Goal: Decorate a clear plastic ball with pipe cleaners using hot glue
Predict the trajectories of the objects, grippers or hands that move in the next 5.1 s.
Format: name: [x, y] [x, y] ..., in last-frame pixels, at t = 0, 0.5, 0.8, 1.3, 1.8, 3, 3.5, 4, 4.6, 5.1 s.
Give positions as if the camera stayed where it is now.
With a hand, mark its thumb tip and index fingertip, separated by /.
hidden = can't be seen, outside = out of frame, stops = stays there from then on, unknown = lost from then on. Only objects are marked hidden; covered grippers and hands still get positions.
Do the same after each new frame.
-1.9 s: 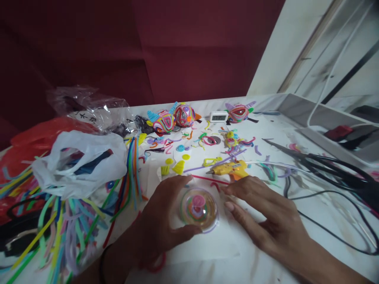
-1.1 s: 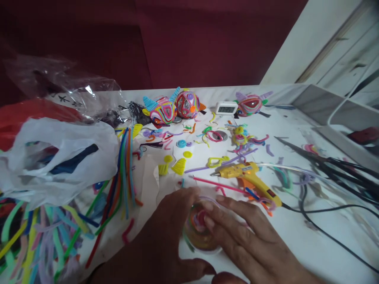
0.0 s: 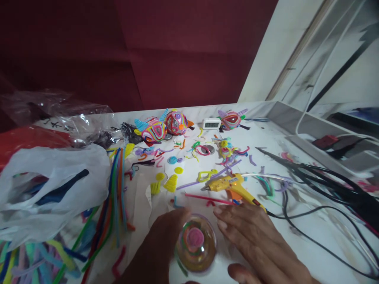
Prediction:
clear plastic ball with pipe cleaner stripes: [196, 243] [196, 245] [195, 246] [193, 221] [188, 173] [186, 181] [186, 181] [186, 175] [189, 172] [187, 171]
small pink pipe cleaner coil: [195, 237] [192, 232] [190, 225] [178, 189] [179, 156] hidden hidden hidden [184, 163] [183, 163]
left hand: [197, 273]/[191, 213] [186, 270]/[186, 212] [189, 268]/[186, 207] [192, 222]/[173, 175] [189, 177]/[176, 148] [139, 177]/[145, 176] [146, 191]/[149, 192] [181, 182]/[178, 153] [192, 180]/[189, 163] [191, 180]/[188, 163]
right hand: [232, 276]/[216, 229] [244, 209]/[235, 195] [244, 212]/[234, 202] [244, 214]/[236, 206] [243, 211]/[234, 204] [226, 222]/[216, 219] [216, 244]/[208, 252] [224, 227]/[214, 227] [187, 160]/[184, 158] [180, 162]/[182, 161]

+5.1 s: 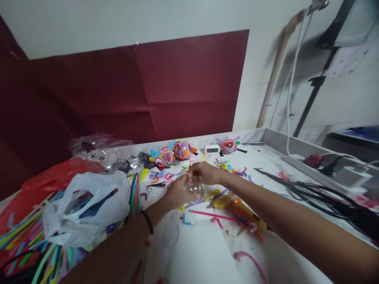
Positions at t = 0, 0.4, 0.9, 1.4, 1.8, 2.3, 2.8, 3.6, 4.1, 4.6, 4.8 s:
left hand: [198, 196]/[194, 182] [197, 196]/[194, 183] [197, 196]/[194, 180] [197, 196]/[194, 181] [197, 197]/[194, 181] [196, 197]/[194, 183] [196, 196]/[192, 182] [196, 196]/[191, 184] [196, 198]/[190, 179] [194, 180]/[195, 180] [194, 182]/[193, 179]
right hand: [187, 181]/[190, 181] [188, 181]/[190, 179] [189, 180]/[192, 178] [190, 178]/[192, 176] [189, 178]/[191, 175] [190, 179]/[193, 178] [189, 178]/[192, 177] [197, 190]/[190, 187] [222, 186]/[211, 184] [252, 216]/[237, 211] [254, 219]/[240, 214]

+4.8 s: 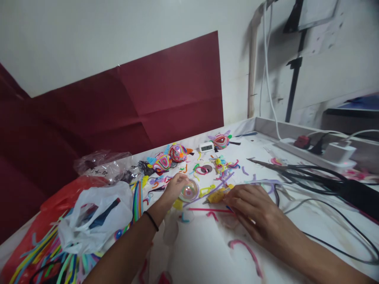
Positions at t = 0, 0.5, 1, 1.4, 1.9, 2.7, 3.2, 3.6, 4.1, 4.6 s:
small pink pipe cleaner coil: hidden hidden [189, 187] [187, 182] [186, 182] [182, 178] [180, 175] [174, 174] hidden hidden
left hand: [187, 182]/[188, 180] [183, 177]/[185, 174] [185, 189]/[189, 183] [188, 183]/[190, 181] [186, 183]/[189, 181] [184, 179]/[187, 180] [180, 175]/[183, 176] [172, 172]/[173, 176] [171, 182]/[173, 185] [171, 182]/[172, 186]
right hand: [235, 208]/[223, 206] [241, 210]/[229, 207] [241, 212]/[230, 209] [241, 214]/[230, 212] [240, 214]/[230, 213] [239, 202]/[232, 201] [240, 205]/[232, 202] [239, 208]/[230, 205] [241, 214]/[229, 207] [247, 218]/[233, 205]

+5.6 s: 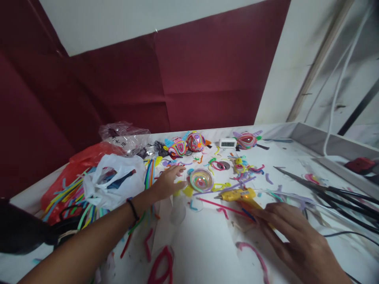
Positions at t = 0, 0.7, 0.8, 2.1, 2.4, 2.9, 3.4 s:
clear plastic ball with pipe cleaner stripes: [201, 181] [202, 181] [201, 180] [178, 170] [175, 173] [176, 177] [169, 176]
left hand: [185, 183]/[187, 171] [199, 193]/[207, 168] [199, 193]/[207, 168] [179, 173]/[175, 160] [176, 175]/[174, 164] [172, 182]/[182, 178] [162, 178]/[165, 164]
right hand: [264, 222]/[254, 215] [262, 219]/[251, 214] [262, 219]/[252, 214] [263, 207]/[254, 204] [268, 212]/[257, 207] [181, 208]/[173, 203] [202, 172]/[203, 169]

